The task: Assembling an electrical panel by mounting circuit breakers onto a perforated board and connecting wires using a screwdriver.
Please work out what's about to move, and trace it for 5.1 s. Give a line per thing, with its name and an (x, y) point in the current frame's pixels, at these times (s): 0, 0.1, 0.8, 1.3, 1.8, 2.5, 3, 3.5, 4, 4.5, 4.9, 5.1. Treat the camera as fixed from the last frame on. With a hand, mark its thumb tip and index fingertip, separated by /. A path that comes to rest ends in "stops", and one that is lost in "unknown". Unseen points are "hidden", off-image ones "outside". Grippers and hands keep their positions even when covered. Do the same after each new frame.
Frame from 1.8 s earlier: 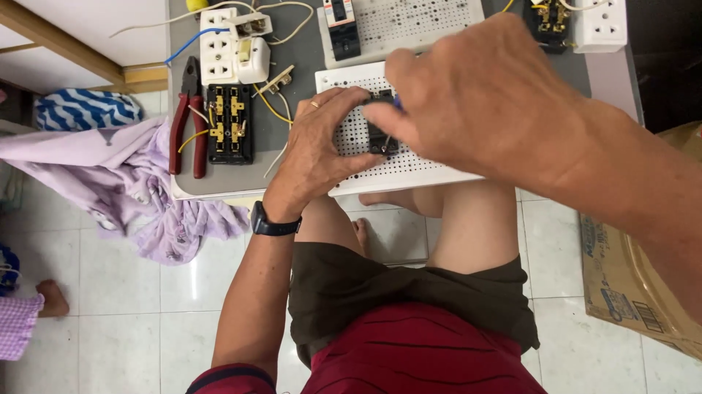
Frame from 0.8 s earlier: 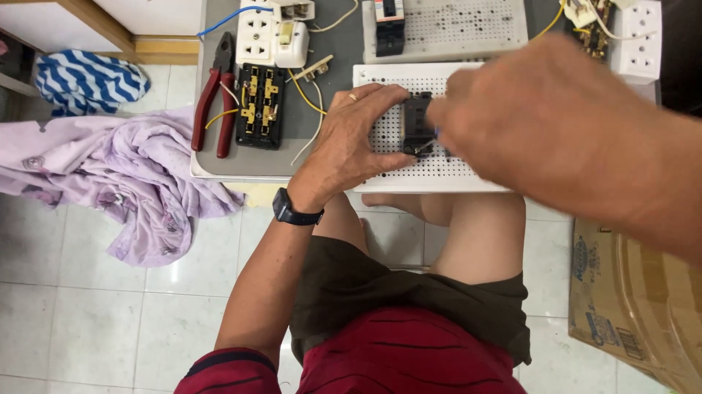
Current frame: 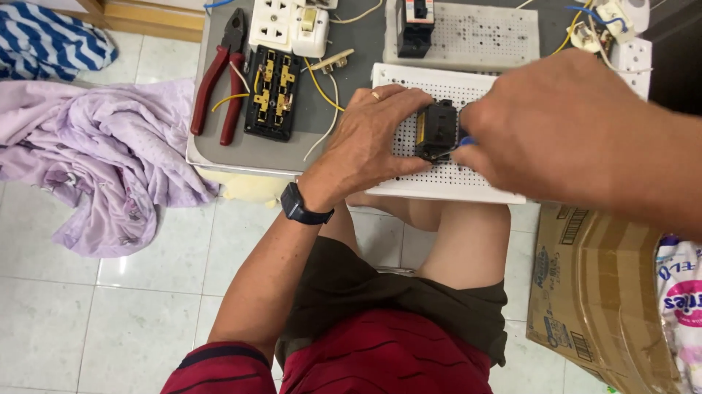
blue-handled screwdriver: (464, 142) (464, 151) (467, 143) hidden hidden (458, 150) (447, 153) (453, 150) (459, 148) (486, 140) (489, 143) (491, 145)
right hand: (459, 158)/(504, 137) (480, 157)/(486, 137) (472, 152)/(498, 132) (483, 148)/(473, 167) (502, 165)/(495, 184) (472, 148)/(502, 135) (472, 130)/(483, 126) (473, 120)/(478, 139) (473, 150)/(479, 147) (467, 157)/(496, 163) (495, 168)/(497, 175) (483, 169)/(490, 143)

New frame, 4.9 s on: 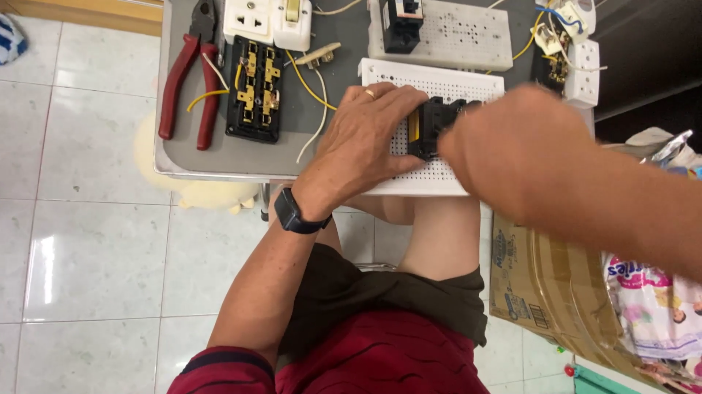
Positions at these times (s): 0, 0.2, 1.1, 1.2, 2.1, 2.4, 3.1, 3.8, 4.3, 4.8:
blue-handled screwdriver: (480, 139) (481, 141) (448, 152) (448, 146) (465, 149) (471, 150) (479, 133) hidden hidden hidden
left hand: (415, 162)/(424, 107) (421, 164)/(425, 106) (421, 162)/(428, 104) (424, 164)/(428, 104) (460, 153)/(461, 138) (458, 153)/(451, 139) (430, 182)/(451, 99) (424, 162)/(447, 92) stops
right hand: (488, 163)/(490, 169) (476, 164)/(478, 138) (469, 148)/(487, 151) (457, 146)/(486, 113) (459, 153)/(457, 139) (474, 169)/(463, 149) (466, 153)/(474, 130) (504, 158)/(491, 169) (489, 156)/(484, 160) (490, 144)/(496, 164)

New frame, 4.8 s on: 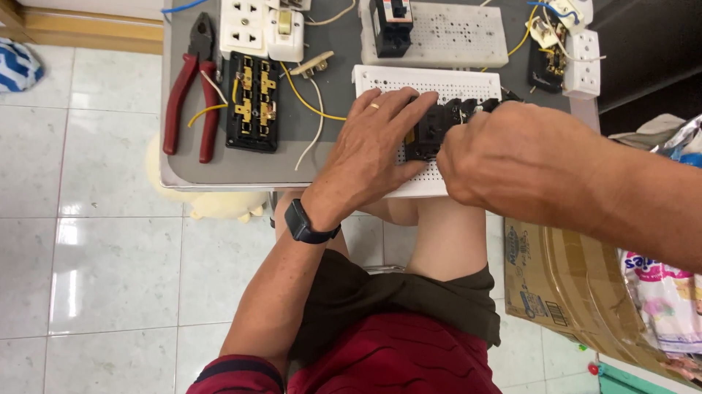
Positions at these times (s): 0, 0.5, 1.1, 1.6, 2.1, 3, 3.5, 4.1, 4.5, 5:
blue-handled screwdriver: hidden hidden hidden hidden hidden (470, 106) (456, 102) (468, 77) (478, 55) (499, 56)
black circuit breaker with yellow label: (424, 131) (423, 132) (427, 133) (425, 132) (423, 131) (432, 122) (432, 118) (443, 119) (450, 110) (436, 120)
white perforated board: (429, 131) (427, 132) (431, 132) (429, 132) (429, 133) (441, 115) (441, 109) (456, 112) (463, 104) (452, 113)
left hand: (419, 162)/(433, 96) (419, 163)/(434, 98) (423, 158)/(437, 97) (418, 162)/(436, 99) (423, 157)/(435, 97) (431, 161)/(426, 82) (430, 154)/(425, 82) (435, 88)/(441, 81) (457, 71)/(438, 96) (441, 159)/(425, 87)
right hand: (481, 141)/(489, 161) (467, 146)/(470, 155) (496, 163)/(474, 173) (490, 149)/(485, 166) (474, 150)/(482, 174) (495, 119)/(482, 98) (477, 113)/(482, 109) (481, 75)/(482, 103) (472, 62)/(501, 70) (496, 59)/(497, 42)

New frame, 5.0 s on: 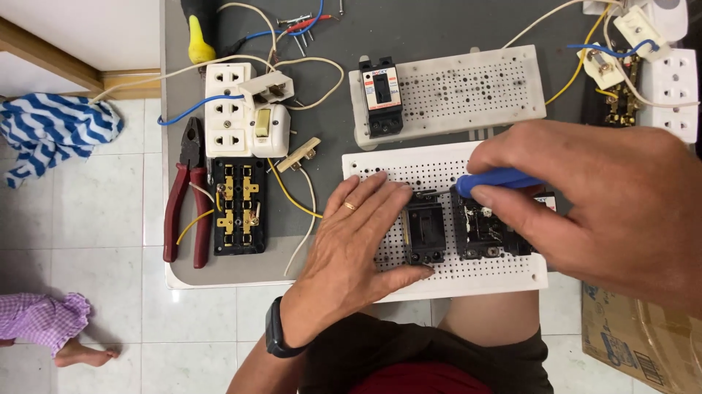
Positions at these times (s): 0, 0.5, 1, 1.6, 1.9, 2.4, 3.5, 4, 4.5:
blue-handled screwdriver: (483, 183) (471, 191) (457, 190) (443, 190) (436, 190) hidden hidden hidden hidden
black circuit breaker with yellow label: (423, 229) (427, 231) (424, 238) (401, 242) (408, 230) (409, 233) (435, 245) (432, 249) (431, 255)
white perforated board: (443, 221) (448, 222) (446, 230) (413, 231) (414, 227) (412, 230) (436, 240) (439, 242) (436, 248)
left hand: (432, 274)/(408, 192) (435, 272)/(413, 193) (434, 274)/(410, 196) (418, 275)/(398, 203) (417, 273)/(394, 197) (417, 275)/(395, 199) (444, 199)/(423, 215) (430, 200)/(406, 224) (448, 213)/(457, 192)
right hand: (479, 185)/(479, 167) (446, 207)/(512, 192) (481, 193)/(482, 212) (457, 201)/(474, 217) (506, 186)/(464, 173) (496, 188)/(484, 193) (487, 193)/(460, 181) (458, 200)/(493, 217) (448, 200)/(509, 206)

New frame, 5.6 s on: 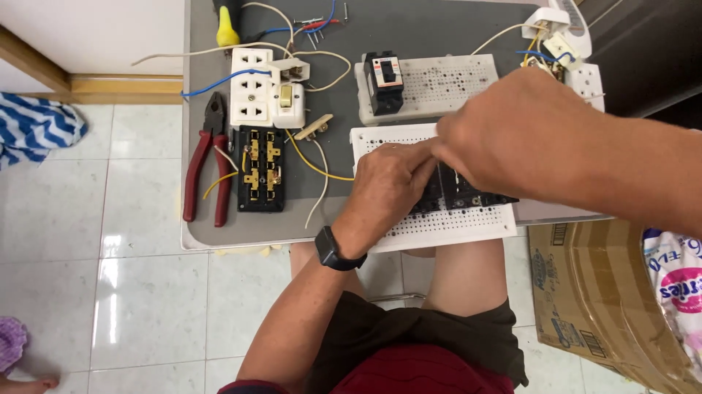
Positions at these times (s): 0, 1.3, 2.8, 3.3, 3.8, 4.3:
blue-handled screwdriver: hidden (466, 139) (450, 151) (501, 112) (616, 161) (606, 153)
black circuit breaker with yellow label: (430, 190) (424, 183) (423, 183) stops
grey perforated board with breaker: (428, 89) (428, 89) (428, 89) (428, 89) (442, 84) (448, 75)
left hand: (432, 154)/(444, 152) (394, 160)/(424, 125) (397, 163)/(432, 138) (408, 139)/(417, 95) (406, 113)/(403, 54) (410, 116)/(406, 51)
right hand: (456, 147)/(479, 152) (472, 144)/(488, 143) (466, 157)/(466, 150) (478, 113)/(487, 118) (631, 157)/(629, 163) (605, 154)/(612, 148)

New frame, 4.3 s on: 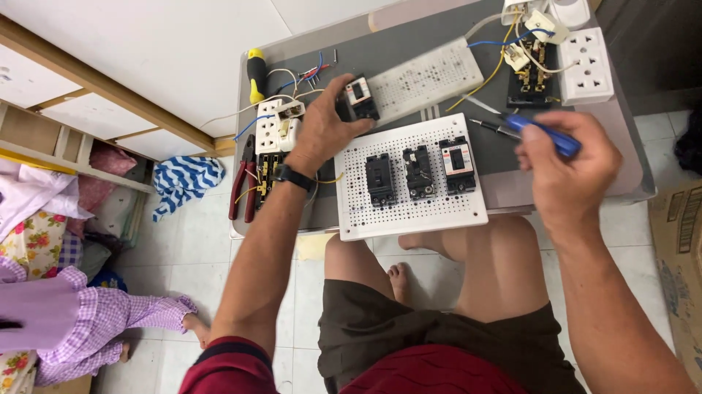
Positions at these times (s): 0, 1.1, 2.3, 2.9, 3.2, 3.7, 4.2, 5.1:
blue-handled screwdriver: (529, 128) (376, 64) (363, 59) (351, 51) (333, 20) hidden hidden (320, 52)
grey perforated board with breaker: (415, 85) (409, 83) (405, 80) (401, 81) (404, 84) stops
left hand: (369, 127)/(354, 79) (370, 125)/(341, 70) (371, 127)/(345, 69) (370, 127)/(341, 69) (370, 128)/(337, 70) (364, 125)/(344, 92) (363, 124)/(341, 77) (372, 129)/(340, 72)
right hand: (528, 129)/(534, 122) (363, 54)/(371, 59) (345, 49)/(361, 56) (330, 43)/(347, 48) (321, 25)/(306, 18) (299, 11)/(289, 22) outside/(339, 22) (291, 11)/(295, 31)

